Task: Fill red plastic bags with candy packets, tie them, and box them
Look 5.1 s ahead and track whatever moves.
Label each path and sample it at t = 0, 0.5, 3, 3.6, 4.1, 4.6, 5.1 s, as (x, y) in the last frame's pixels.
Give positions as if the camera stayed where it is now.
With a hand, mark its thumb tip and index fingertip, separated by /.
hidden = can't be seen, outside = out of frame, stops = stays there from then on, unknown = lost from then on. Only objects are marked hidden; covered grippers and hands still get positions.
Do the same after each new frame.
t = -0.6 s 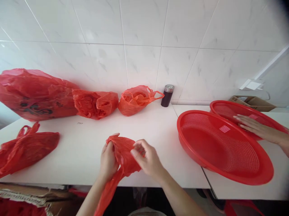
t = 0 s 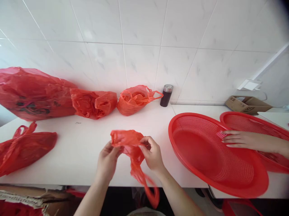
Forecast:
red plastic bag: (130, 147) (133, 149) (151, 157) (153, 157) (153, 158) (147, 156) (147, 159)
handful of red candy packets: hidden (234, 162) (189, 130) (171, 142) (154, 154) stops
left hand: (120, 145)/(118, 143) (126, 155)/(123, 142) (132, 153)/(135, 151) (133, 153)/(137, 153) (138, 154)/(140, 148) (128, 156)/(130, 149) (128, 163)/(129, 155)
right hand: (141, 145)/(141, 144) (147, 131)/(147, 129) (188, 139)/(185, 129) unknown

